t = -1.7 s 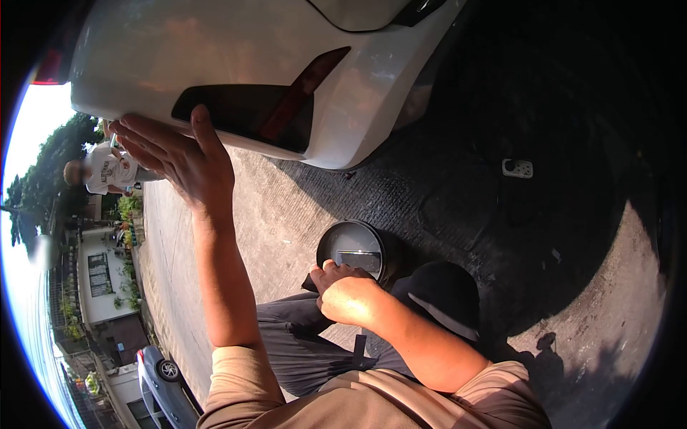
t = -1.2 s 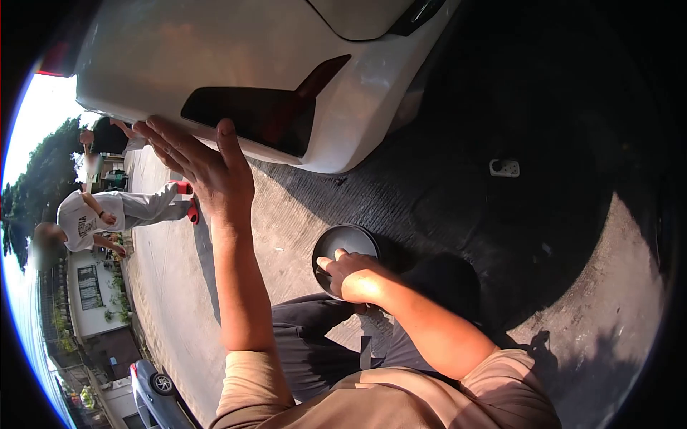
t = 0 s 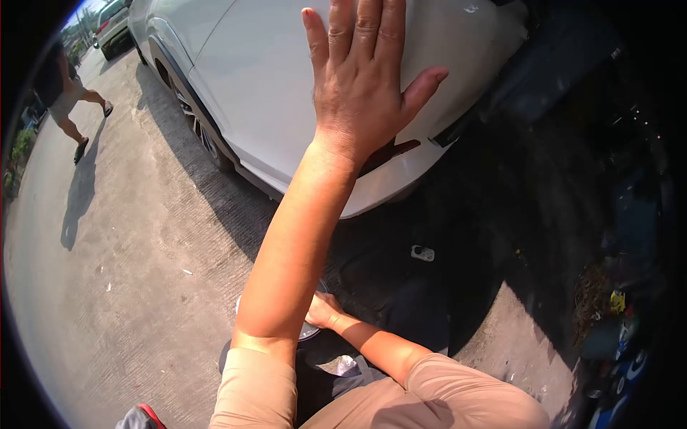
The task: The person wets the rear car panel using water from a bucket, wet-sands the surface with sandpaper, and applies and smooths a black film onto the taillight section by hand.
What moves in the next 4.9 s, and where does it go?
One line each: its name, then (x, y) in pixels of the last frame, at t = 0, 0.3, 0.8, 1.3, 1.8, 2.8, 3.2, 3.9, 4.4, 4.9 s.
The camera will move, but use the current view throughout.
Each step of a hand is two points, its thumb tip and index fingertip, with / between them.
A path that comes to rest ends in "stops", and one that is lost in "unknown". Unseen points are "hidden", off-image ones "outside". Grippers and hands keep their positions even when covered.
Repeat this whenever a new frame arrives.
folded black sandpaper with yellow backing: (315, 293) (309, 295) (300, 297) (300, 298) (301, 298) (300, 297) (299, 300) (406, 195) (400, 98) (401, 90)
left hand: (430, 71)/outside (414, 96)/(378, 20) (411, 115)/(381, 47) (398, 135)/(386, 68) (361, 61)/(365, 30) (411, 65)/outside (388, 122)/(359, 46) (337, 140)/(350, 42) (343, 138)/(348, 47) unknown
right hand: (302, 306)/(296, 288) (302, 305)/(296, 288) (303, 304)/(298, 289) (303, 305)/(297, 288) (303, 304)/(298, 287) (305, 305)/(300, 287) (306, 307)/(300, 292) (388, 208)/(402, 164) (383, 116)/(406, 74) (382, 109)/(410, 70)

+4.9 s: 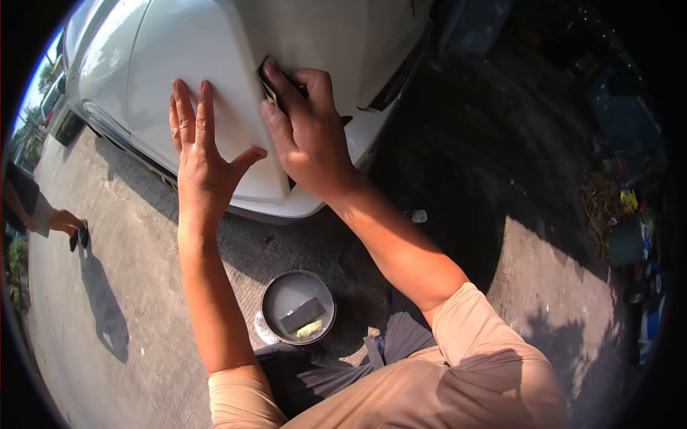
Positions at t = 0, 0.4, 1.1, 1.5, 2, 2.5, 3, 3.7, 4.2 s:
folded black sandpaper with yellow backing: (273, 88) (263, 68) (258, 71) (264, 92) (304, 101) (265, 76) (287, 92) (277, 49) (282, 94)
right hand: (265, 113)/(270, 67) (258, 98)/(263, 45) (251, 109)/(254, 50) (263, 123)/(265, 71) (288, 116)/(292, 73) (266, 113)/(262, 61) (298, 116)/(262, 74) (299, 54)/(242, 58) (299, 79)/(246, 84)

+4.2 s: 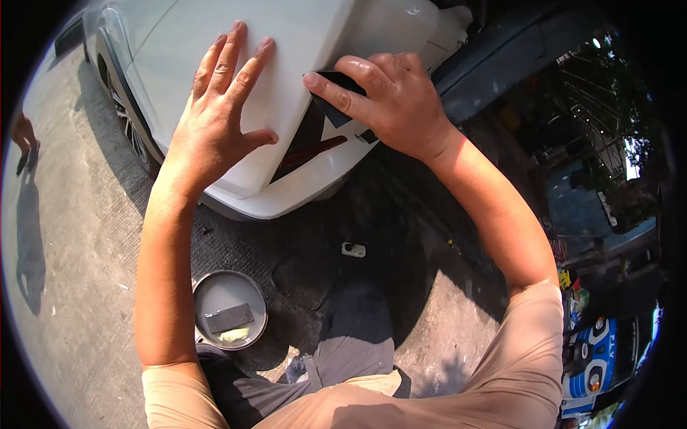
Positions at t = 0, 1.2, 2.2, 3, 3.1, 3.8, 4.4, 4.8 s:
folded black sandpaper with yellow backing: (337, 97) (338, 111) (327, 74) (322, 89) (335, 58) (332, 76) (339, 76) (326, 76)
left hand: (259, 130)/(275, 41) (263, 131)/(277, 38) (270, 134)/(278, 47) stops
right hand: (355, 91)/(314, 70) (349, 128)/(322, 89) (299, 107)/(341, 55) (303, 115)/(335, 67) (309, 92)/(350, 41) (312, 102)/(337, 67) (325, 90)/(346, 57) (309, 106)/(332, 64)

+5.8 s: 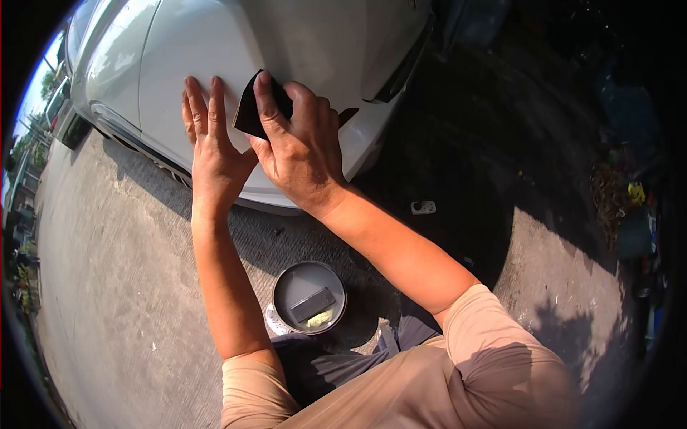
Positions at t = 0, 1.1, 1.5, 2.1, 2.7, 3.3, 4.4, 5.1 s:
folded black sandpaper with yellow backing: (258, 106) (279, 115) (274, 95) (279, 100) (306, 283) hidden hidden hidden
left hand: (256, 132)/(220, 75) (264, 137)/(219, 75) (269, 138)/(218, 75) (269, 139)/(219, 75) (293, 105)/(229, 74) (312, 152)/(264, 140) (312, 162)/(262, 150) (324, 209)/(299, 191)
right hand: (253, 133)/(261, 72) (271, 140)/(275, 87) (273, 124)/(275, 79) (286, 127)/(275, 82) (314, 295)/(303, 275) (326, 298)/(313, 280) (323, 296)/(313, 281) (323, 293)/(316, 285)

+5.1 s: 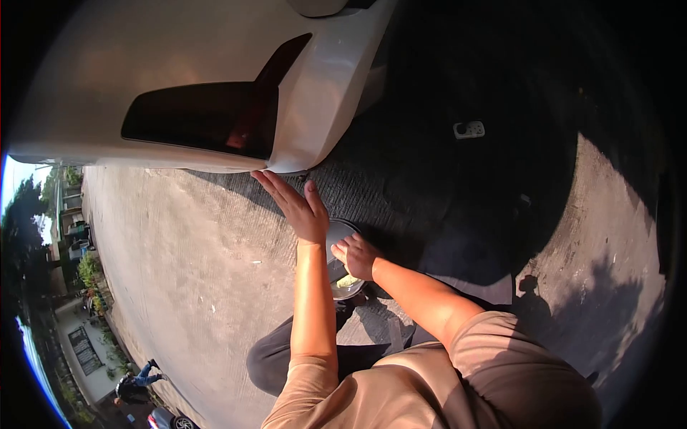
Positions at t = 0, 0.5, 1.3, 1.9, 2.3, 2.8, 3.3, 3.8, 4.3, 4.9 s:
folded black sandpaper with yellow backing: hidden hidden (323, 234) (336, 232) (336, 235) (335, 234) (339, 244) (339, 310) (311, 380) outside
left hand: (308, 180)/(266, 170) (327, 244)/(329, 245) (196, 222)/(169, 205) (193, 152)/(147, 152) (277, 163)/(227, 159) (169, 150)/(127, 160) (331, 224)/(330, 201) (311, 280)/(316, 269) (290, 342)/(285, 337) (215, 358)/(245, 350)
right hand: (344, 258)/(337, 248) (331, 241)/(335, 243) (331, 231)/(330, 236) (338, 242)/(339, 237) (336, 244)/(337, 241) (335, 241)/(337, 237) (335, 251)/(338, 250) (360, 301)/(366, 288) (316, 412)/(338, 371) outside/(332, 426)

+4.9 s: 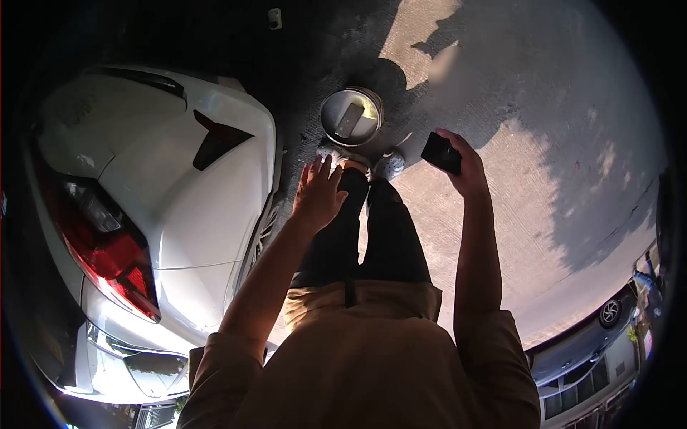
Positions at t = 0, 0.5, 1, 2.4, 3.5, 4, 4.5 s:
folded black sandpaper with yellow backing: (441, 153) (263, 157) (254, 161) (243, 167) (247, 161) (240, 168) (253, 159)
left hand: (345, 190)/(338, 163) (309, 235)/(307, 214) (298, 238)/(293, 219) stops
right hand: (452, 141)/(441, 130) (249, 181)/(262, 159) (236, 171)/(251, 156) (225, 180)/(238, 162) (230, 171)/(245, 152) (219, 185)/(234, 162) (233, 170)/(247, 154)

